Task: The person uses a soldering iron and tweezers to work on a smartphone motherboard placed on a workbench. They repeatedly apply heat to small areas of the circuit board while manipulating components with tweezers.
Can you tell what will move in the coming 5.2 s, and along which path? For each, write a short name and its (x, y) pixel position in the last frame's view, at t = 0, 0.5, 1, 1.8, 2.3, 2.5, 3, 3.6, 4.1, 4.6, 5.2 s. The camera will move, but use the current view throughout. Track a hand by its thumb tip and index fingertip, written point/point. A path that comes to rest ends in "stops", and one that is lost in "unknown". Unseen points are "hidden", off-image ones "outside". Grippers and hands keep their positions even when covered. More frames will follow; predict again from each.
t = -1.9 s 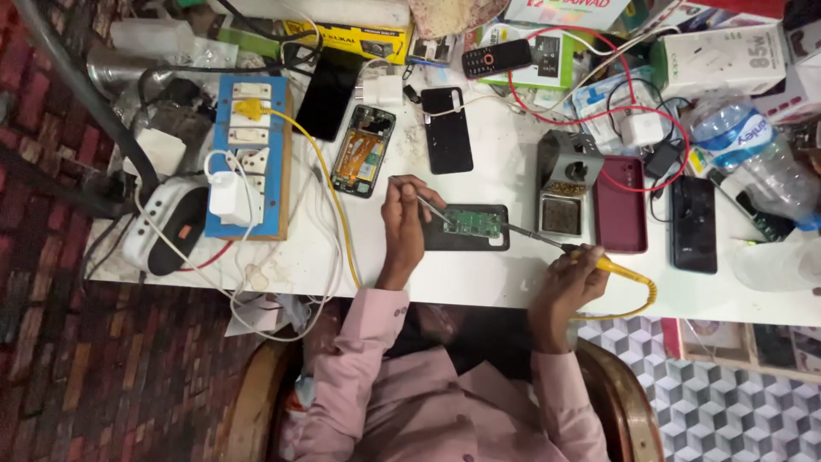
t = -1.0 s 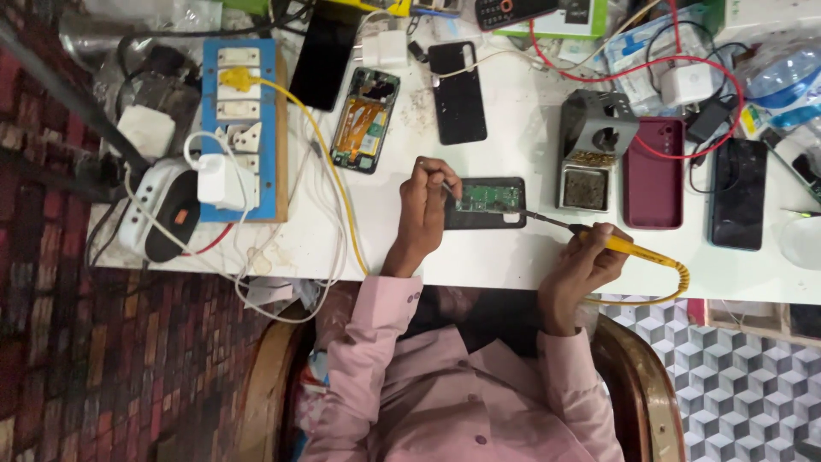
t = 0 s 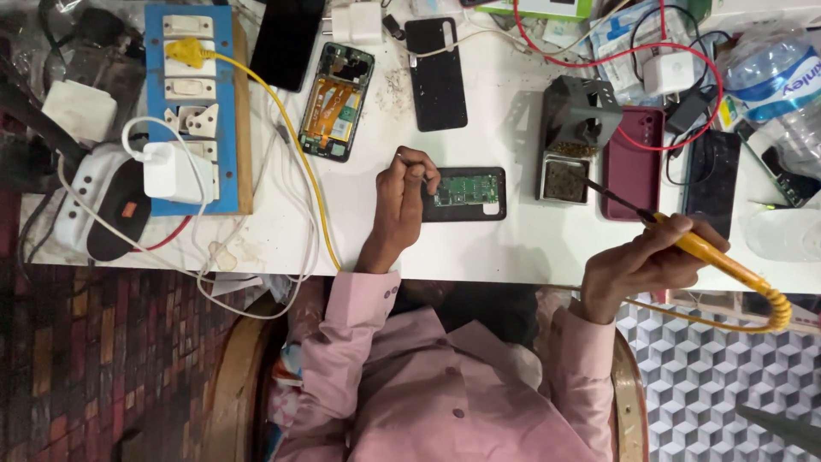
yellow soldering iron: (680, 236) (677, 231) (674, 213) (656, 238) (644, 215) (651, 217) (653, 242) (590, 238) (579, 237) (559, 247) (571, 242)
right hand: (684, 223)/(670, 224) (680, 210)/(669, 214) (680, 195)/(667, 197) (655, 223)/(652, 224) (640, 194)/(641, 204) (651, 207)/(646, 206) (681, 243)/(657, 235) (597, 224)/(592, 227) (583, 226)/(578, 226) (560, 235)/(567, 235) (581, 235)/(580, 235)

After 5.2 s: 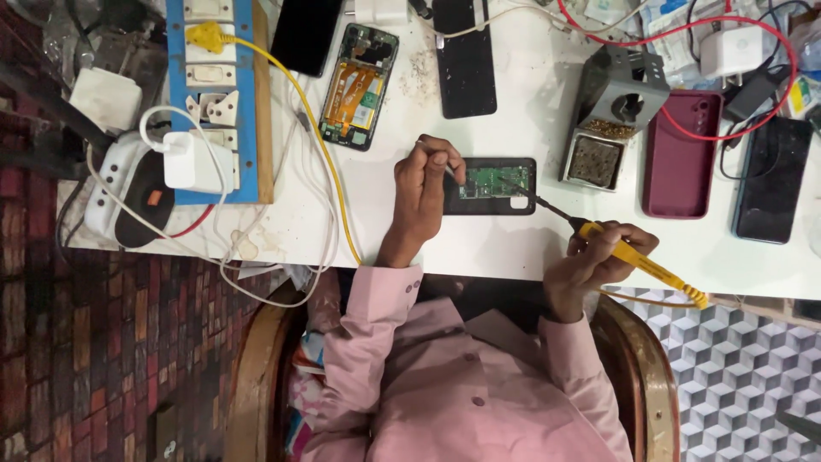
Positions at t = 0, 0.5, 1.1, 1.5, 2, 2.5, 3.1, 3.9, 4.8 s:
yellow soldering iron: (605, 240) (604, 230) (605, 225) (608, 226) (606, 223) (604, 221) (606, 220) (611, 216) (613, 211)
right hand: (618, 234)/(616, 233) (616, 218)/(609, 219) (617, 213)/(610, 214) (618, 216)/(610, 213) (615, 210)/(609, 211) (614, 209)/(608, 210) (620, 208)/(610, 211) (627, 207)/(614, 212) (625, 200)/(614, 206)

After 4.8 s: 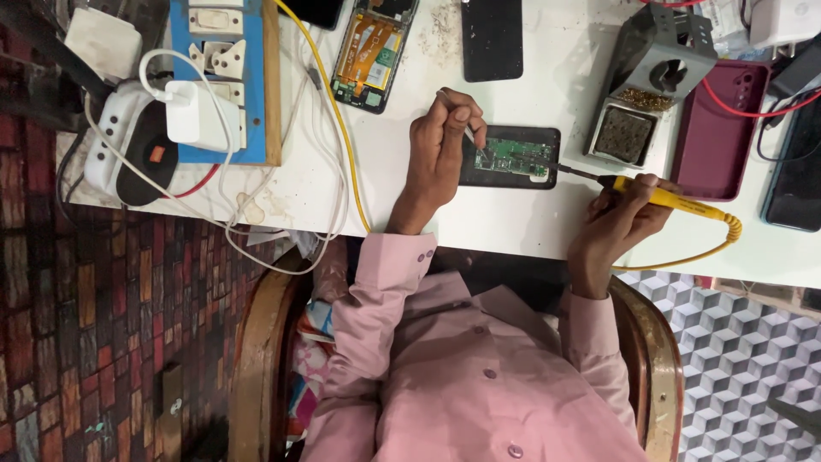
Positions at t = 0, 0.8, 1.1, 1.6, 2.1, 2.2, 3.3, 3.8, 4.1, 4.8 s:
yellow soldering iron: (640, 190) (641, 189) (646, 190) (643, 188) (645, 190) (645, 189) (654, 203) (651, 204) (648, 205) (635, 214)
right hand: (655, 178)/(642, 185) (651, 177)/(637, 185) (659, 180)/(641, 191) (653, 177)/(642, 183) (659, 180)/(641, 191) (661, 180)/(641, 193) (672, 196)/(663, 197) (667, 199)/(663, 188) (664, 199)/(665, 190) (654, 201)/(643, 204)

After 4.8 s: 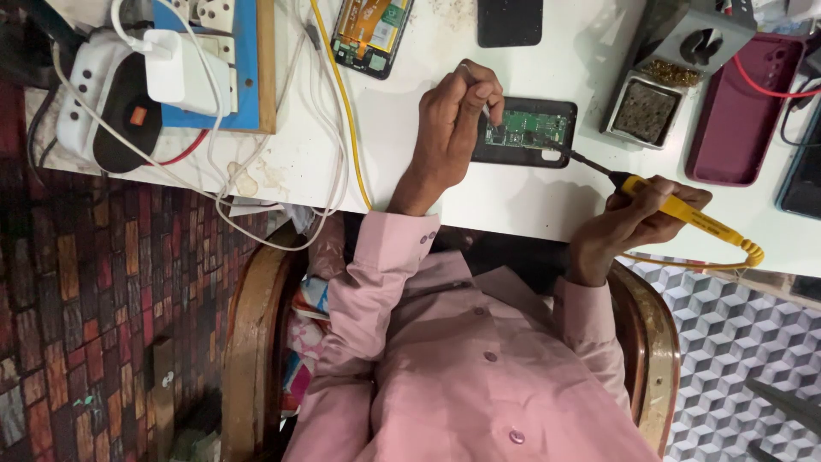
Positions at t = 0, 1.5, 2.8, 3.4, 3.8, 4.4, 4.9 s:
yellow soldering iron: (652, 196) (631, 193) (644, 198) (645, 197) (640, 192) (631, 178) (670, 196)
right hand: (674, 183)/(661, 186) (647, 177)/(643, 185) (664, 186)/(653, 188) (661, 185)/(653, 187) (656, 178)/(647, 184) (640, 165)/(638, 167) (691, 190)/(673, 185)

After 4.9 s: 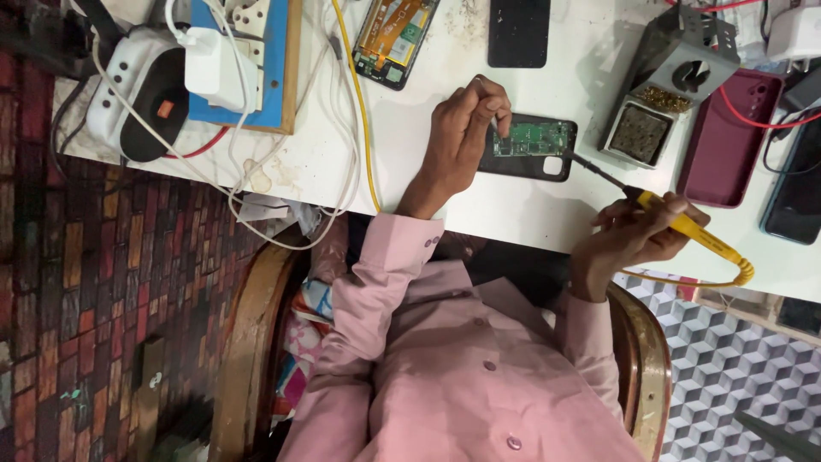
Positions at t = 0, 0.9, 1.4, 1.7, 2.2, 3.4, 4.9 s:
yellow soldering iron: (663, 212) (659, 186) (651, 191) (663, 200) (655, 190) (662, 200) (658, 203)
metal tweezers: (491, 118) (486, 107) (490, 106) (488, 107) (489, 109) (484, 104) (519, 118)
left hand: (495, 95)/(498, 114) (488, 88)/(497, 106) (491, 88)/(500, 105) (491, 88)/(500, 105) (491, 89)/(501, 106) (481, 76)/(495, 89) (525, 153)/(518, 146)
right hand: (682, 206)/(666, 203) (675, 176)/(660, 179) (664, 181)/(658, 185) (682, 197)/(668, 194) (667, 175)/(656, 185) (678, 187)/(658, 195) (675, 193)/(662, 194)

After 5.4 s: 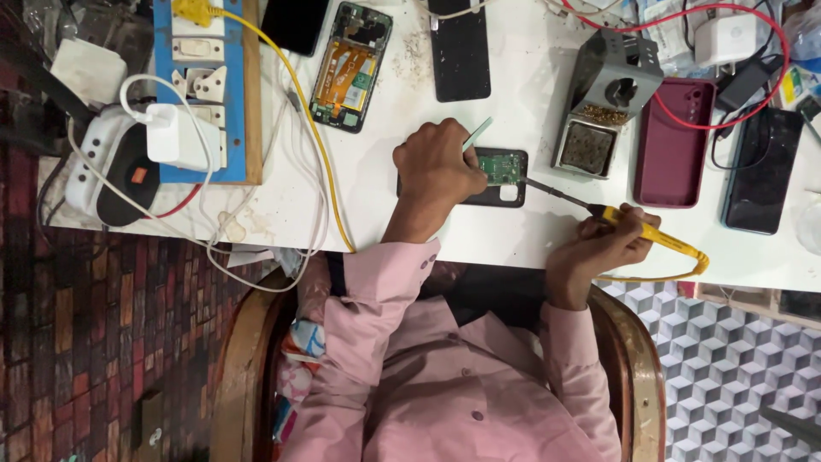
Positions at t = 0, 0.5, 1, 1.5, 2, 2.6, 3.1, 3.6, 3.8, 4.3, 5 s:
yellow soldering iron: (625, 222) (619, 210) (638, 223) (643, 227) (639, 223) stops
metal tweezers: (475, 135) (477, 134) (484, 145) (491, 161) (484, 158) (482, 157) (461, 147) (433, 149) (453, 156) (460, 158) (469, 157)
right hand: (638, 212)/(624, 215) (632, 204)/(621, 203) (656, 217)/(635, 216) (661, 220)/(641, 218) (653, 214)/(637, 217) (652, 213)/(635, 217) (657, 214)/(634, 216) (651, 210)/(633, 214) (650, 210)/(633, 214) (651, 210)/(635, 215) (650, 216)/(633, 221)

